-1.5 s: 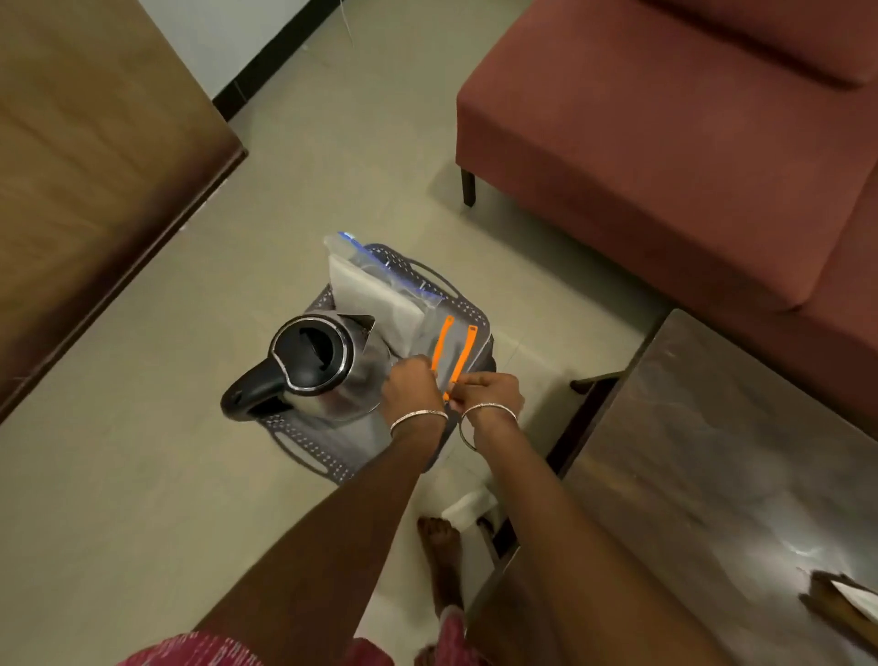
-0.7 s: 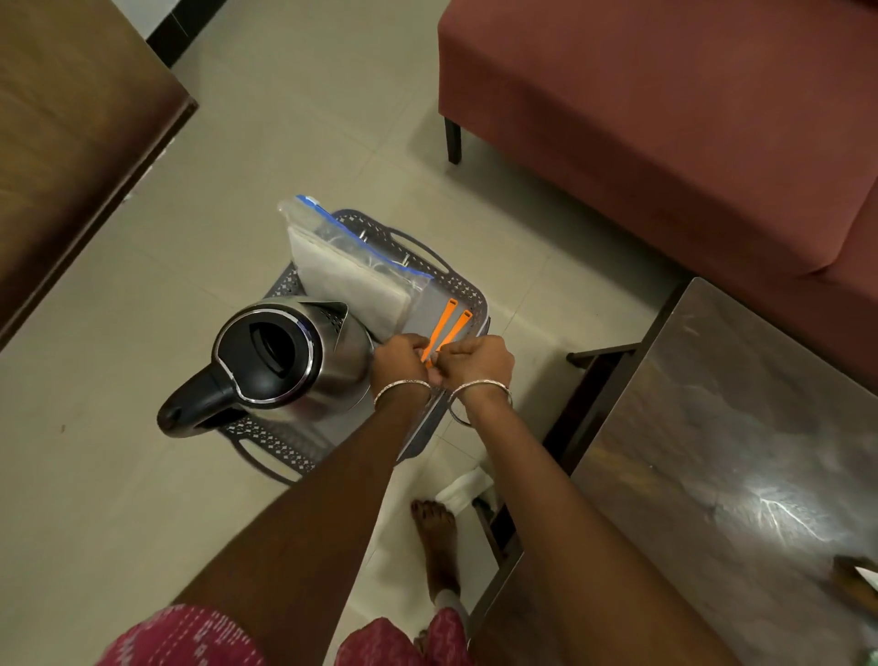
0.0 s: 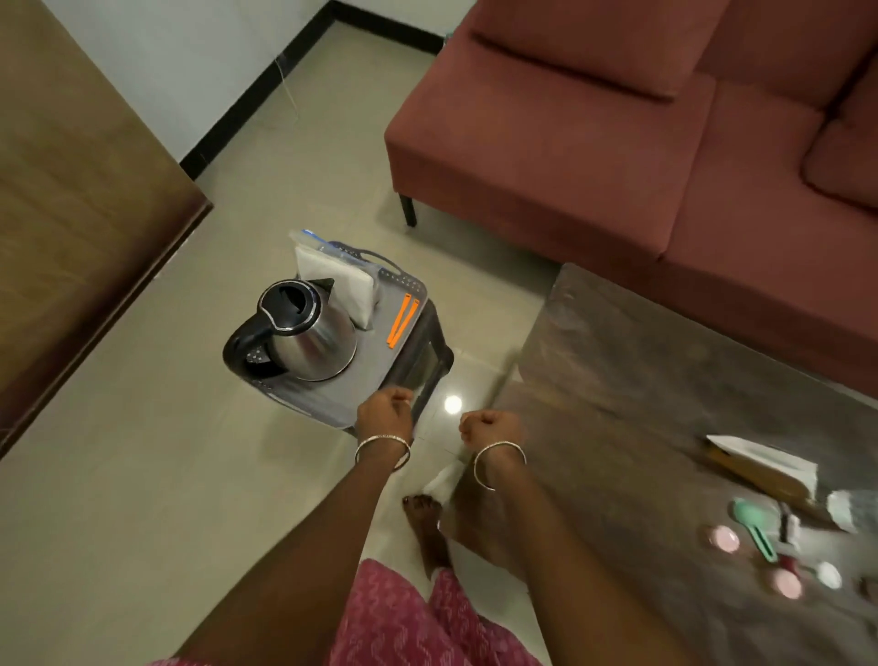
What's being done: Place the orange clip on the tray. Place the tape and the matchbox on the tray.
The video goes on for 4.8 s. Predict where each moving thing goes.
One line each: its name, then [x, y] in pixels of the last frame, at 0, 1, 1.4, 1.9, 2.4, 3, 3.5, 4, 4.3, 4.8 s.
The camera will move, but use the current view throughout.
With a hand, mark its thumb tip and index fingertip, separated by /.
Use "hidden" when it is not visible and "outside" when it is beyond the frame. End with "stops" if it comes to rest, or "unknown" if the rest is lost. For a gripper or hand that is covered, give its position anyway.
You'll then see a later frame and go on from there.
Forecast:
small tape roll: hidden outside outside outside outside outside outside outside [424, 625] [310, 458]
small white matchbox: hidden outside outside outside outside outside outside outside [569, 621] [432, 434]
left hand: [401, 405]/[412, 398] outside outside outside outside outside outside outside/[591, 655] [453, 649]/[418, 625] [330, 477]/[305, 454]
right hand: [464, 423]/[454, 425] outside outside outside outside outside outside outside [560, 615]/[563, 613] [403, 434]/[427, 431]

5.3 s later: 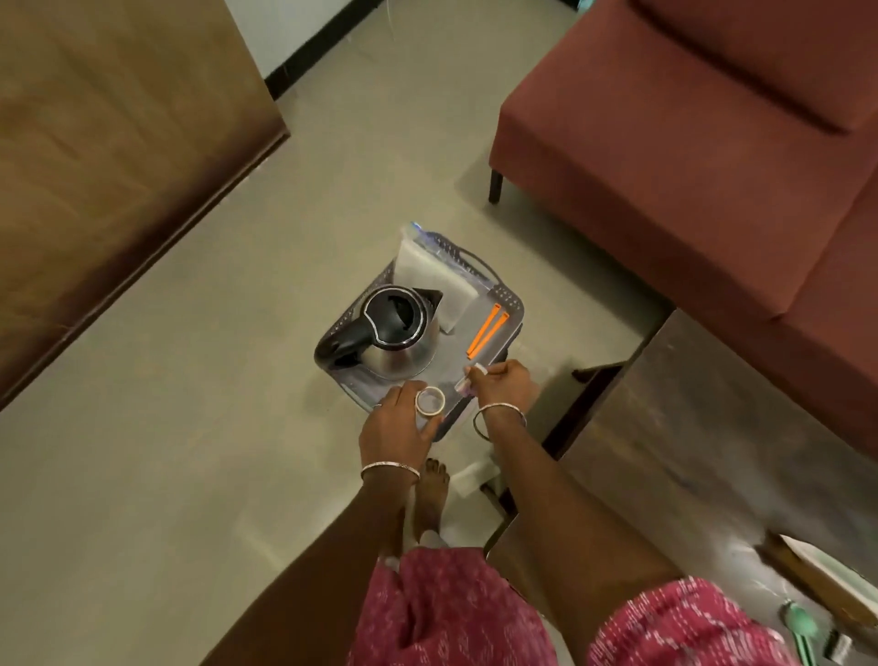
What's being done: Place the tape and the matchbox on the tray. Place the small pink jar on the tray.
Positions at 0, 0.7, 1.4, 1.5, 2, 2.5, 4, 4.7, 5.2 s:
small tape roll: [429, 401] [422, 388] [464, 365] [466, 353] [486, 304] [486, 308] stops
left hand: [439, 413]/[426, 391] [429, 401]/[418, 378] [471, 368]/[462, 352] [466, 360]/[460, 339] [453, 372]/[459, 355] [449, 371]/[460, 362] outside outside outside
right hand: [469, 363]/[482, 374] [468, 357]/[472, 353] [473, 361]/[471, 355] [478, 349]/[473, 347] [493, 305]/[489, 305] [504, 306]/[501, 305] outside outside outside

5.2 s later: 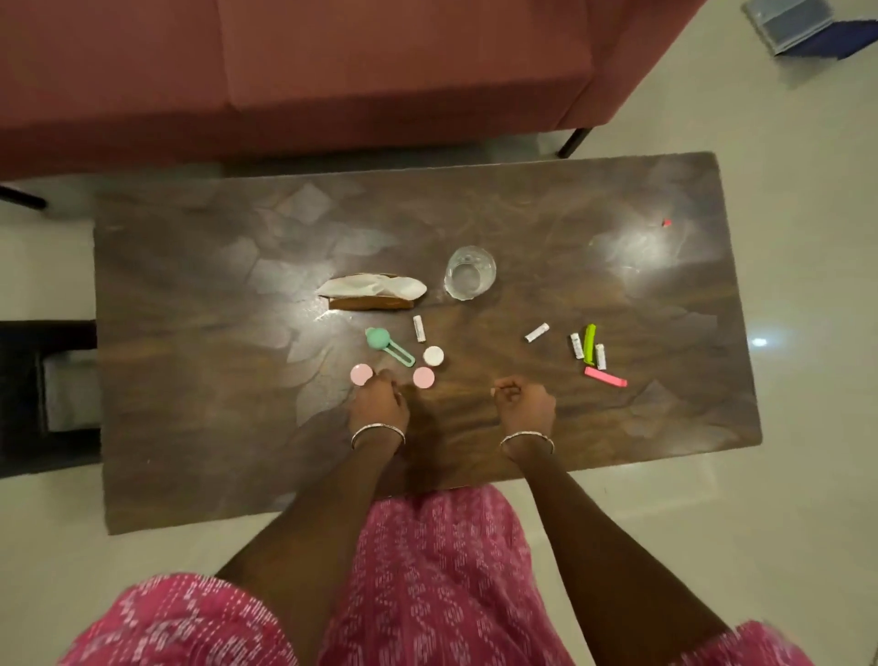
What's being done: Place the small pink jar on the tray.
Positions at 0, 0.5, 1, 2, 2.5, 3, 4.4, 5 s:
small pink jar: [361, 373] [363, 374] [365, 413] outside outside outside outside outside
small pink jar: [424, 376] [421, 380] [420, 402] [106, 584] outside outside outside outside
left hand: [393, 393]/[397, 386] [365, 385]/[361, 362] [366, 421]/[354, 415] outside outside outside outside outside
right hand: [497, 394]/[493, 389] [427, 393]/[418, 367] [421, 408]/[420, 392] [97, 620]/[90, 581] outside outside outside outside

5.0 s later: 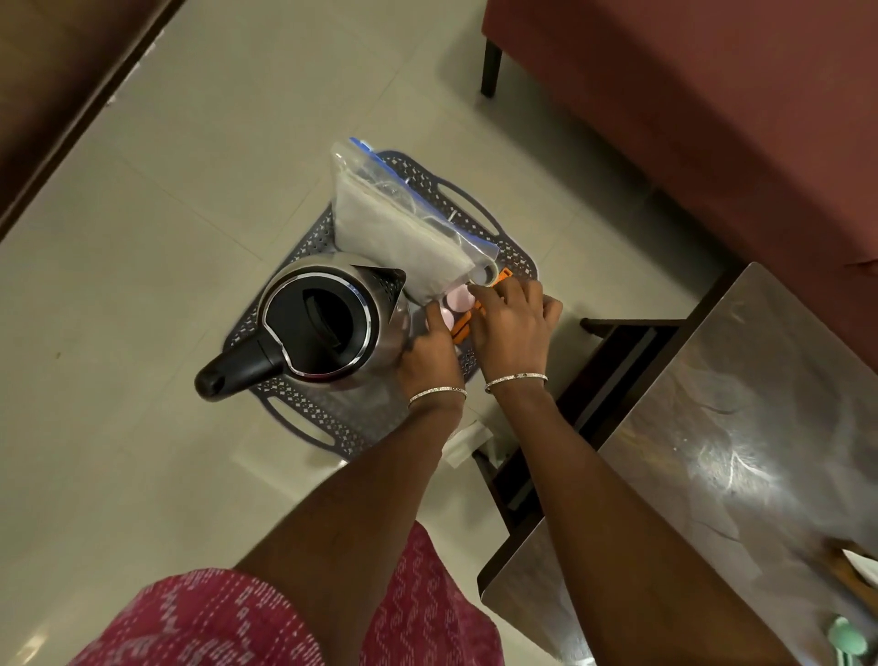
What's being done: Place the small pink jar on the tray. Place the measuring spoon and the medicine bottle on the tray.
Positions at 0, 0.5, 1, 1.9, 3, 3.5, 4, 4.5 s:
green measuring spoon: [848, 641] [848, 641] [848, 641] [848, 641] [848, 641] [844, 646] [816, 647] [814, 634]
left hand: [440, 322]/[428, 305] [438, 356]/[434, 339] [470, 469]/[468, 466] outside outside outside outside [863, 647]/[804, 641]
right hand: [486, 315]/[482, 294] [505, 395]/[508, 371] [560, 538]/[560, 518] outside outside outside outside outside

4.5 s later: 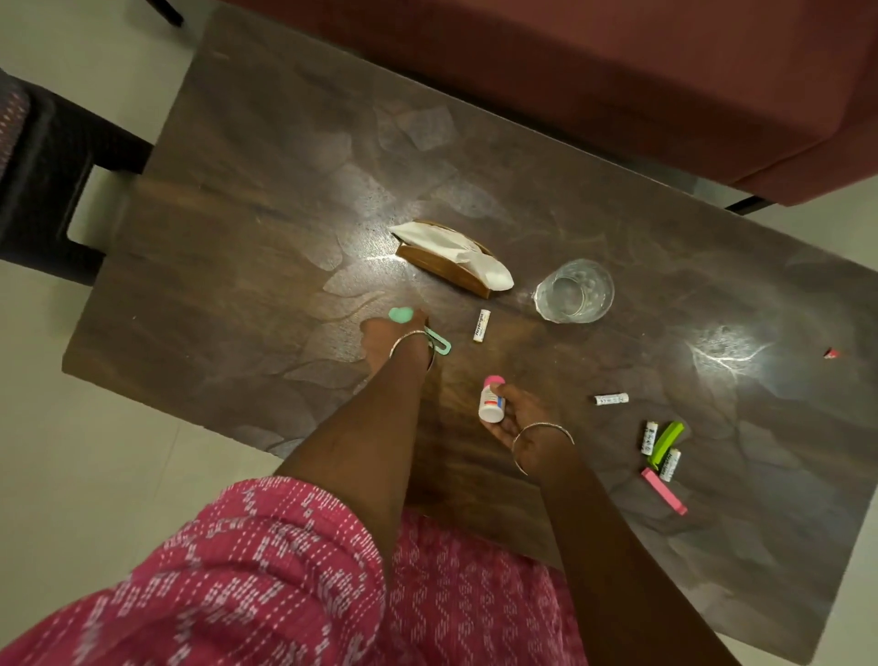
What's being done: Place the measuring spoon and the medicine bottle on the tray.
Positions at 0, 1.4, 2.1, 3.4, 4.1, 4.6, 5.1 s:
green measuring spoon: [413, 324] outside outside outside outside outside outside
white and pink medicine bottle: [491, 401] outside outside outside outside outside outside
left hand: [428, 308]/[393, 328] outside outside outside outside outside outside
right hand: [490, 388]/[489, 389] outside outside outside outside outside outside

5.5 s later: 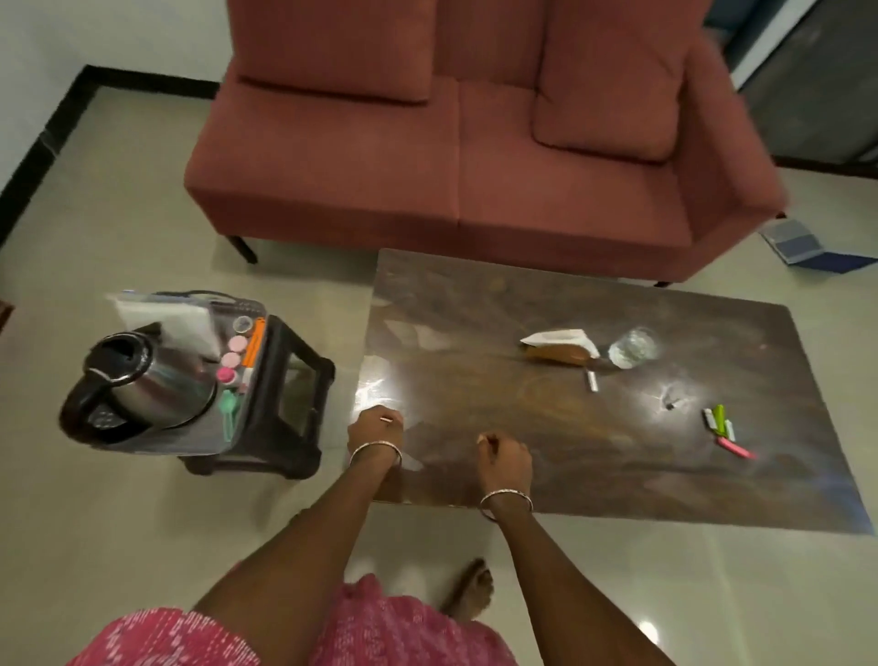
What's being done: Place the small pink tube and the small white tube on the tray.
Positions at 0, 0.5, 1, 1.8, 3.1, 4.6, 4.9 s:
small pink tube: [734, 448] [734, 448] [734, 448] [734, 448] [778, 430] [397, 509] [321, 445]
small white tube: [674, 402] [674, 402] [674, 402] [674, 402] [710, 413] [303, 588] [229, 526]
left hand: [395, 421]/[404, 422] [614, 468]/[630, 467] [669, 441]/[675, 447] [708, 399]/[715, 403] [725, 420]/[722, 417] [323, 599]/[317, 606] [242, 532]/[235, 540]
right hand: [485, 439]/[482, 440] [706, 490]/[696, 489] [780, 498]/[770, 500] [775, 455]/[778, 456] [773, 423]/[780, 424] [386, 498]/[394, 498] [310, 434]/[320, 436]

